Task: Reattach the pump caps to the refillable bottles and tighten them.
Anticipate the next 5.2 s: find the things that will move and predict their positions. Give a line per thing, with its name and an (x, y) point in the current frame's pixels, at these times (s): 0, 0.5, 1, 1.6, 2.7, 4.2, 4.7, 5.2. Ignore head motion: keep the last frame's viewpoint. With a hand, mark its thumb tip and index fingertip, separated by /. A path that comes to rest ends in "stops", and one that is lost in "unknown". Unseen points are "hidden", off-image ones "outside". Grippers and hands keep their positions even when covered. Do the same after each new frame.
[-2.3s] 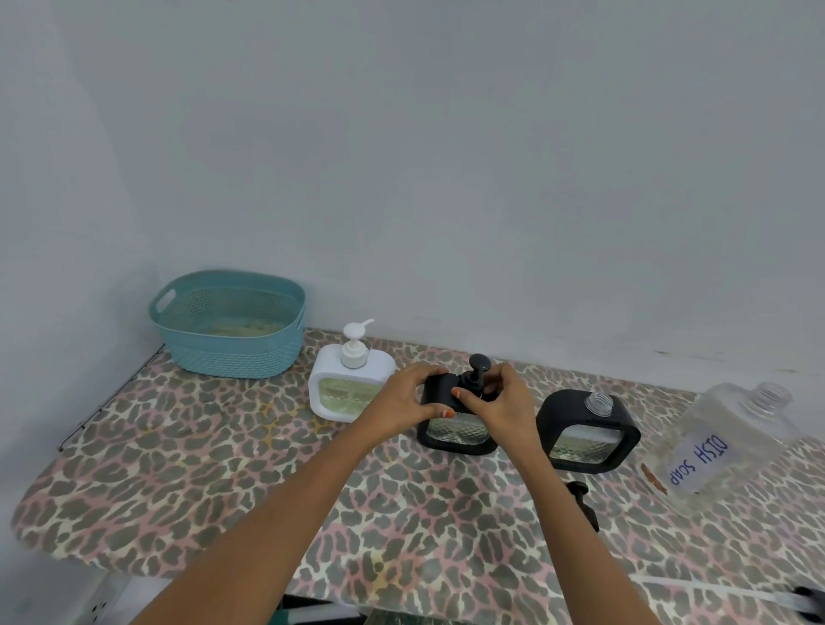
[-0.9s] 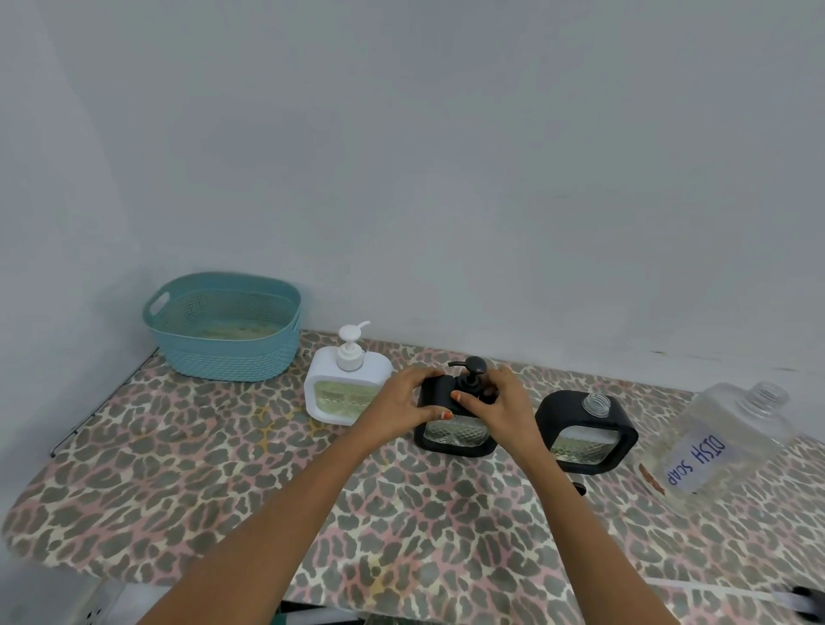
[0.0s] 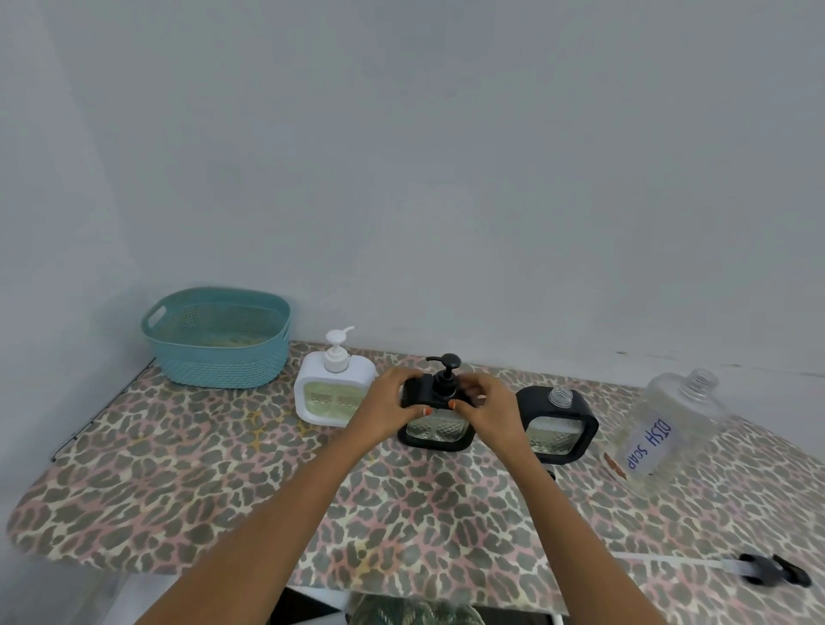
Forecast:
black pump cap: (549, 492) (549, 492) (549, 492) (550, 496) (576, 358) (566, 382) stops
left hand: (430, 405)/(423, 371) (480, 412)/(476, 379) (551, 408)/(539, 374) (549, 413)/(531, 378) stops
right hand: (451, 399)/(456, 377) (523, 426)/(522, 417) (553, 467)/(559, 462) (537, 479)/(547, 489) (565, 361)/(575, 353) (554, 397)/(561, 370) (548, 395)/(563, 372) (540, 389)/(556, 379)

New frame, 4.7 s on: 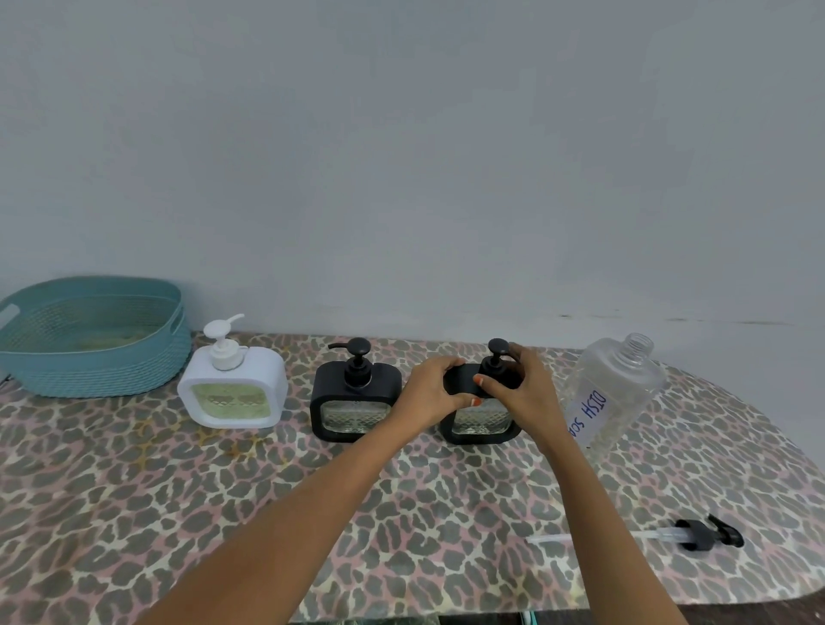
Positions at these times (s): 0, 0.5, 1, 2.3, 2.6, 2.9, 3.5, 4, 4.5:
left hand: (480, 396)/(462, 356) (480, 397)/(463, 357) (481, 396)/(462, 355) (482, 396)/(462, 355) (480, 395)/(462, 355) (481, 396)/(463, 356) (481, 395)/(462, 357) (470, 399)/(462, 360) (365, 421)/(364, 374)
right hand: (478, 374)/(496, 345) (470, 367)/(489, 354) (479, 373)/(492, 356) (480, 374)/(489, 361) (476, 370)/(495, 362) (477, 369)/(497, 359) (478, 369)/(503, 355) (505, 383)/(508, 366) (421, 395)/(428, 379)

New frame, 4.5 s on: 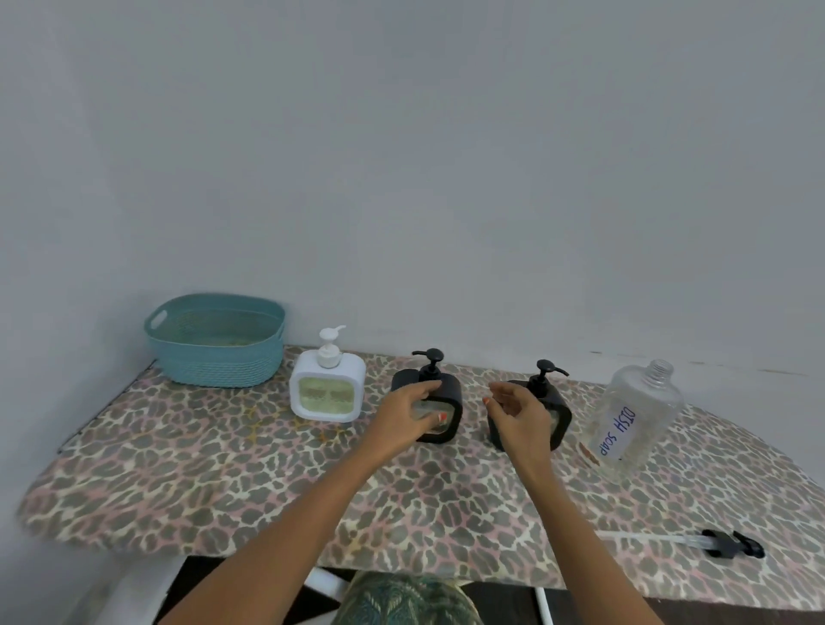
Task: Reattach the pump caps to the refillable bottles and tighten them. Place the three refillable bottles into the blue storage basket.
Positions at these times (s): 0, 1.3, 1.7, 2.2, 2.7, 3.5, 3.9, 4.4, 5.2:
white soap dispenser: (327, 385) (329, 386) (305, 394) (246, 359) (215, 300) (202, 312) (194, 324) stops
left hand: (443, 410)/(440, 376) (319, 384)/(314, 348) (295, 392)/(288, 353) (232, 352)/(222, 313) (199, 293)/(182, 263) (206, 316)/(169, 302) (207, 326)/(162, 313) (207, 324)/(164, 313) (233, 339)/(208, 308)
right hand: (486, 395)/(490, 384) (334, 389)/(347, 358) (312, 395)/(325, 359) (257, 360)/(268, 315) (232, 299)/(231, 263) (213, 297)/(194, 284) (204, 309)/(188, 302) (217, 311)/(194, 302) (255, 321)/(269, 312)

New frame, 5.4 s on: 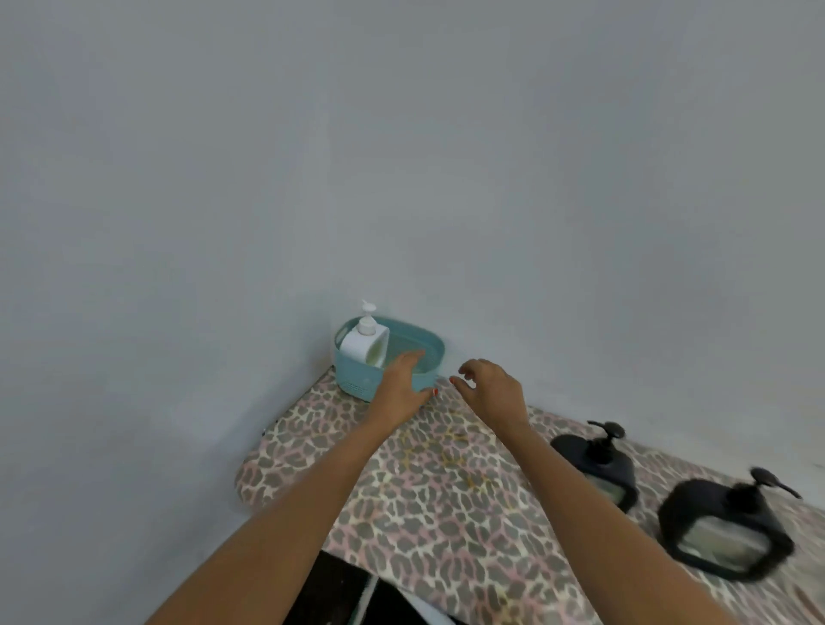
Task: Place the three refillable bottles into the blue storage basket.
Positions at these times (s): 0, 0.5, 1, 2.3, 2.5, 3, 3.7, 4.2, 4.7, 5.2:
black soap dispenser bottle: (597, 472) (597, 472) (590, 481) (520, 415) (485, 385) (425, 331) (401, 341) (391, 349) stops
black pump cap: (606, 439) (606, 439) (602, 437) (533, 362) (497, 333) (430, 287) (403, 313) (394, 329) stops
left hand: (437, 385)/(421, 348) (548, 453)/(532, 404) (579, 470)/(565, 418) (509, 405)/(509, 373) (474, 375)/(475, 345) (416, 325)/(409, 300) (404, 343)/(381, 329) (399, 353)/(369, 343) stops
right hand: (453, 372)/(461, 366) (568, 449)/(572, 451) (604, 483)/(619, 450) (531, 419)/(538, 386) (496, 388)/(504, 356) (443, 337)/(439, 307) (422, 341)/(404, 317) (406, 343)/(395, 334) (404, 340)/(393, 331) (412, 345)/(409, 346)

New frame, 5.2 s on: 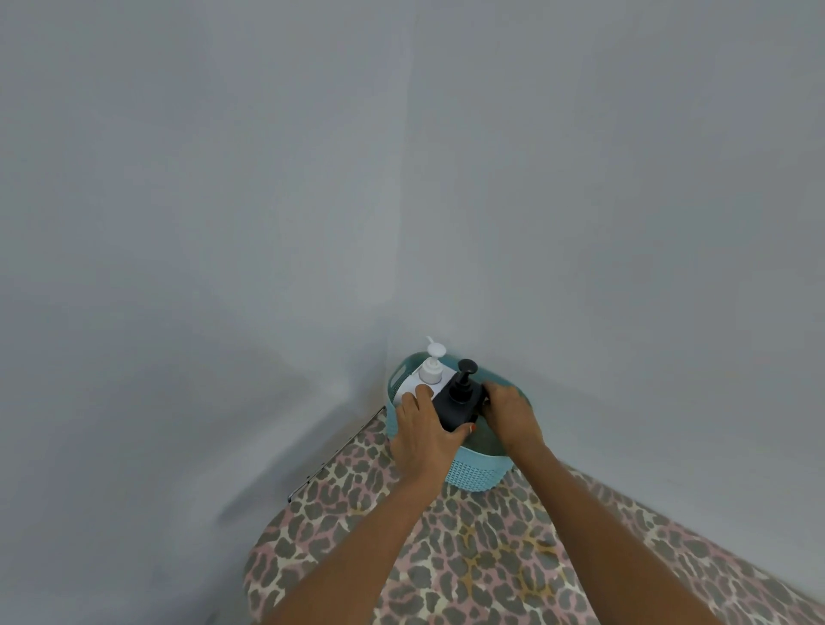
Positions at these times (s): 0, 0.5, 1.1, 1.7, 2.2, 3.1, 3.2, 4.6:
black soap dispenser bottle: outside outside outside outside outside outside outside (517, 402)
black pump cap: outside outside outside outside outside outside outside (535, 346)
left hand: (470, 418)/(429, 391) (490, 429)/(458, 396) (672, 588)/(643, 531) outside outside outside outside (518, 404)/(493, 364)
right hand: (488, 401)/(484, 401) (522, 424)/(518, 413) (707, 596)/(701, 574) outside outside outside outside (547, 398)/(528, 347)

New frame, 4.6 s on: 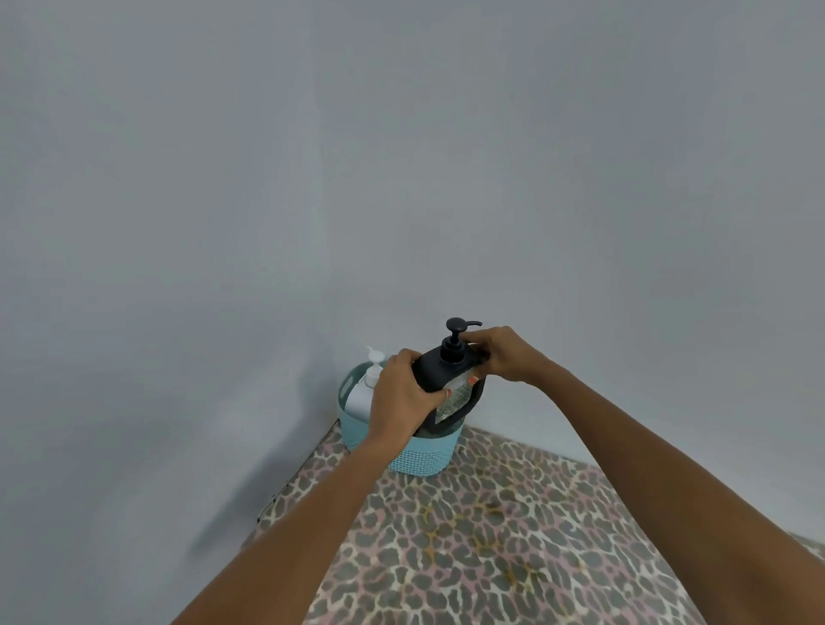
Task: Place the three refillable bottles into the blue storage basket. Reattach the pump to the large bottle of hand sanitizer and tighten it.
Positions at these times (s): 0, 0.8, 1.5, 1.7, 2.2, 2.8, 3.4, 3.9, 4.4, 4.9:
black soap dispenser bottle: (450, 388) (438, 399) (436, 409) stops
black pump cap: (455, 338) (446, 373) (441, 385) stops
left hand: (448, 388)/(423, 359) (449, 411)/(415, 391) (441, 418)/(416, 398) (439, 417)/(418, 399) (477, 425)/(465, 402) (701, 557)/(676, 509) outside outside outside outside/(779, 572)
right hand: (472, 380)/(452, 340) (460, 389)/(445, 375) (460, 397)/(444, 388) (456, 404)/(437, 384) (488, 425)/(485, 406) (724, 583)/(732, 548) outside outside outside outside

